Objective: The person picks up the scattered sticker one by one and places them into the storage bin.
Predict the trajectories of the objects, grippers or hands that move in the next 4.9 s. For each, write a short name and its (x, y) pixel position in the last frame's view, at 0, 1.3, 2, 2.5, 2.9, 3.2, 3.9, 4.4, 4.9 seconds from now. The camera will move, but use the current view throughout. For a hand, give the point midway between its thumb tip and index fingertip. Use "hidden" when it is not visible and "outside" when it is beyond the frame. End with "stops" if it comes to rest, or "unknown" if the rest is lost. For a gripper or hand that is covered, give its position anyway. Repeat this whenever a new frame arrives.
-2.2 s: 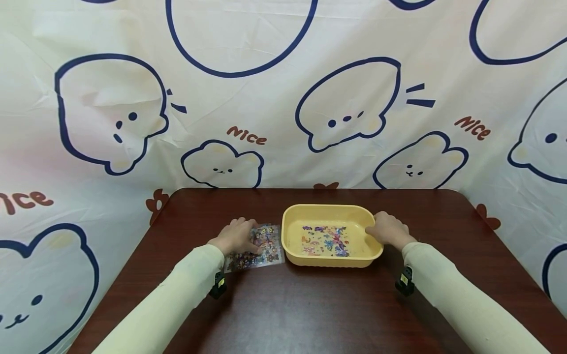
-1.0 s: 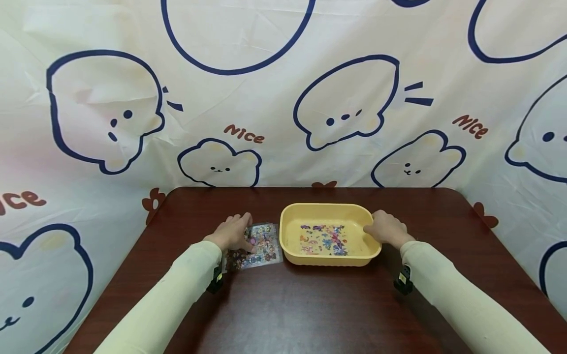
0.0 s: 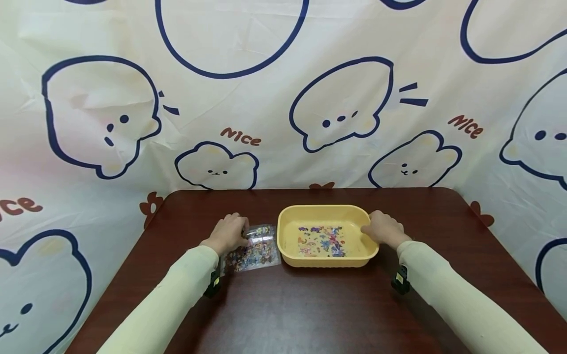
clear sticker sheet: (254, 244) (250, 240) (250, 238) (249, 234) (248, 230) (247, 227) (246, 218) (245, 213) (246, 205)
left hand: (243, 239) (236, 226) (235, 222) (236, 219) (234, 217) (233, 214) (230, 209) (228, 204) (228, 198)

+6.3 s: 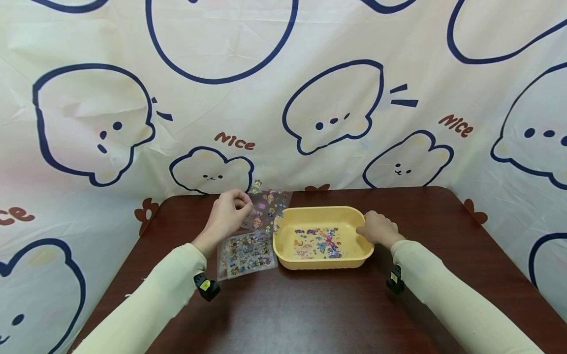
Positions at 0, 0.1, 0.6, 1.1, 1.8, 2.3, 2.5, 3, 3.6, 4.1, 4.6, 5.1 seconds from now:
clear sticker sheet: (265, 208) (267, 209) (279, 216) (289, 223) (300, 233) (300, 238) (298, 239) (298, 239) (321, 243) stops
left hand: (245, 205) (247, 206) (256, 214) (269, 224) (282, 233) (285, 234) (285, 232) (282, 230) (279, 228) (269, 226) (261, 228) (253, 235)

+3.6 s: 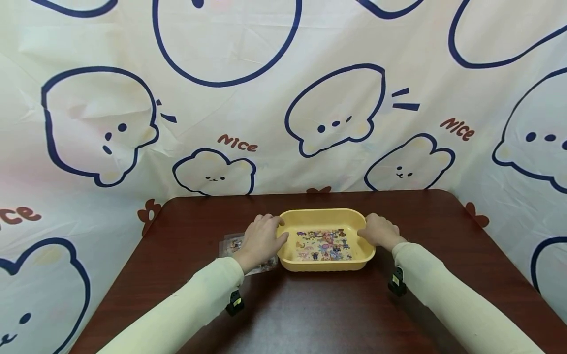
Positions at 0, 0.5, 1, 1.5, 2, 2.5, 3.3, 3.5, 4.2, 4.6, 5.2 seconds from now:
clear sticker sheet: (239, 247) (239, 247) (239, 247) (239, 247) (239, 247) (239, 247) (252, 251) stops
left hand: (281, 229) (270, 227) (263, 229) (255, 236) (250, 242) (244, 244) (241, 246) (241, 246) (236, 239) unknown

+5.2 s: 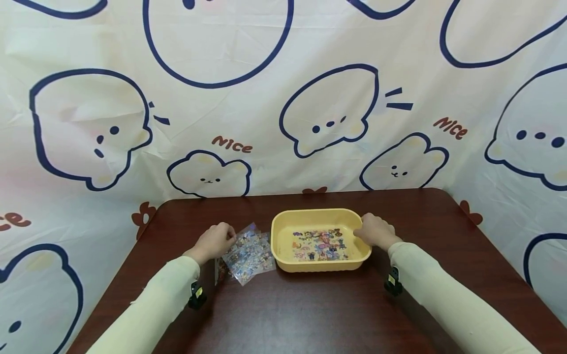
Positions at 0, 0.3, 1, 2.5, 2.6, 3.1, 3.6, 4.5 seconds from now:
clear sticker sheet: (246, 253) (246, 251) (244, 246) (242, 234) (242, 232) (244, 225) (248, 217) (263, 218)
left hand: (230, 241) (230, 239) (227, 236) (225, 225) (224, 224) (224, 218) (227, 212) (241, 215)

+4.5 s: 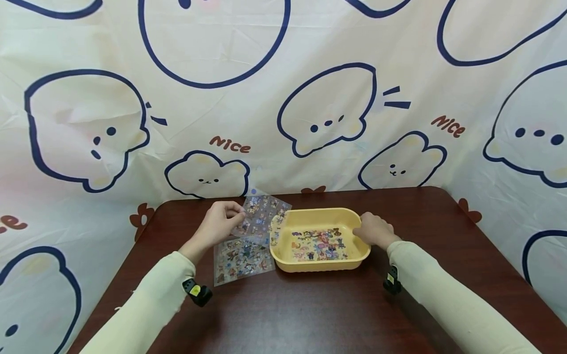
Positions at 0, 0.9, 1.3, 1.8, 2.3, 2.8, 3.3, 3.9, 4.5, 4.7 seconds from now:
clear sticker sheet: (261, 218) (282, 226) (289, 230) (296, 234) (300, 243) stops
left hand: (239, 215) (260, 224) (267, 228) (274, 233) (278, 233) (275, 230) (267, 227) (263, 229) (253, 231) (250, 233)

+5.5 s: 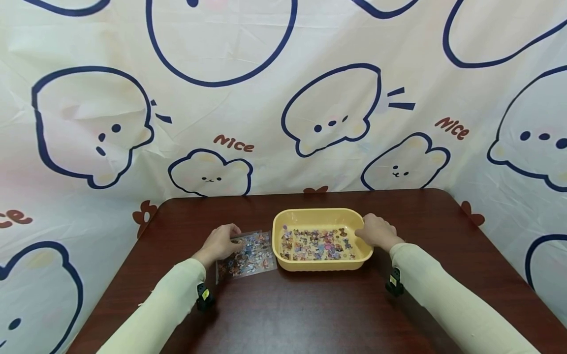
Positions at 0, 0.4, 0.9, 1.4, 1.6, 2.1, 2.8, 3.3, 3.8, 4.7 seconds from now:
clear sticker sheet: (251, 254) (251, 254) (251, 253) (251, 254) (251, 253) (252, 252) (249, 247) (248, 242) (248, 237) (248, 229)
left hand: (237, 240) (236, 243) (236, 245) (235, 245) (236, 244) (237, 241) (234, 240) (233, 240) (231, 236) (232, 229)

